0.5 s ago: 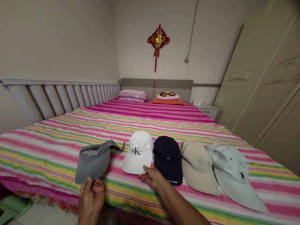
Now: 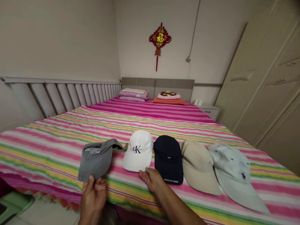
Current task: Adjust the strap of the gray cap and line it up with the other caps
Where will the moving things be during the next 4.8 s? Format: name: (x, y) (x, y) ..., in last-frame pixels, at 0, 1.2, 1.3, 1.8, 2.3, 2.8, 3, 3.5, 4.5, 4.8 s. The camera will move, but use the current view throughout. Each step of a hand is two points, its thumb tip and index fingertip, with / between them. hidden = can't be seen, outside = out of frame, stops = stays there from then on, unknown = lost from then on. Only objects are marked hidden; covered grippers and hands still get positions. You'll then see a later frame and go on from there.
gray cap: (96, 159) (176, 210) (176, 213) (176, 214) (184, 224) (186, 223) (182, 224) outside outside outside
left hand: (97, 173)/(91, 176) (146, 198)/(150, 181) (144, 200)/(151, 185) (135, 191)/(152, 193) (142, 184)/(149, 189) (152, 190)/(155, 181) (153, 186)/(158, 181) (164, 190)/(167, 192) (179, 206)/(177, 197) (177, 206)/(178, 200)
right hand: (145, 166)/(143, 168) (198, 219)/(186, 210) (201, 213)/(185, 204) (198, 223)/(191, 214) (230, 224)/outside (219, 203)/(205, 204) (209, 212)/(198, 196) (213, 215)/(203, 212) (183, 193)/(185, 203) (180, 194)/(183, 202)

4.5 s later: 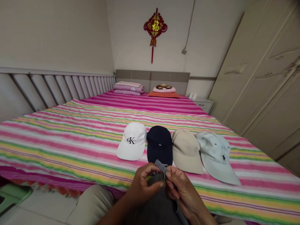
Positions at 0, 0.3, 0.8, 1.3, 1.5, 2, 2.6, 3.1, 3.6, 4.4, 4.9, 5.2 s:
gray cap: (160, 203) (159, 204) (158, 204) (158, 203) (159, 204) (159, 207) (159, 208) (158, 207) (159, 209) (161, 213) stops
left hand: (163, 181)/(162, 174) (162, 181)/(163, 176) (157, 174)/(158, 171) (159, 177)/(158, 170) (161, 176)/(159, 171) (161, 178)/(163, 173) (160, 177)/(161, 175) (160, 180)/(156, 177) (163, 180)/(155, 175) (164, 182)/(163, 184) (165, 187)/(167, 186) (163, 185)/(164, 186)
right hand: (166, 169)/(169, 178) (164, 171)/(167, 177) (167, 169)/(167, 176) (166, 169)/(168, 178) (164, 170)/(166, 179) (165, 171)/(167, 181) (164, 174)/(164, 180) (164, 176)/(162, 176) (161, 178)/(160, 175) (168, 169)/(168, 172) (168, 167)/(168, 171) (171, 172)/(168, 180)

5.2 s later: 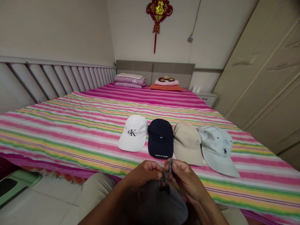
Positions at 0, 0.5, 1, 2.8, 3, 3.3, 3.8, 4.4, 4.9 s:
gray cap: (163, 201) (166, 205) (166, 206) (154, 210) (158, 204) (163, 205) (162, 206) (161, 197) (159, 195)
left hand: (163, 175)/(164, 176) (164, 180)/(167, 182) (164, 178)/(165, 179) unknown
right hand: (172, 163)/(168, 170) (169, 170)/(170, 172) (169, 173)/(171, 173) (155, 184)/(149, 185) (165, 179)/(160, 168) (169, 172)/(172, 182) (165, 172)/(171, 184) (171, 168)/(167, 178) (184, 174)/(172, 175)

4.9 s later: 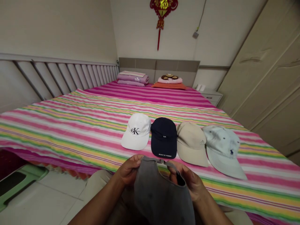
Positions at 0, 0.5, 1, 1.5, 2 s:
gray cap: (163, 195) (160, 187) (140, 167) (121, 160) (100, 163)
left hand: (141, 163)/(145, 163) (144, 176)/(148, 177) (121, 156)/(123, 151) (94, 175)/(98, 162) (76, 170)/(74, 157)
right hand: (190, 175)/(177, 176) (179, 166)/(171, 159) (158, 159)/(148, 162) (139, 148)/(136, 142) (138, 159)/(135, 158)

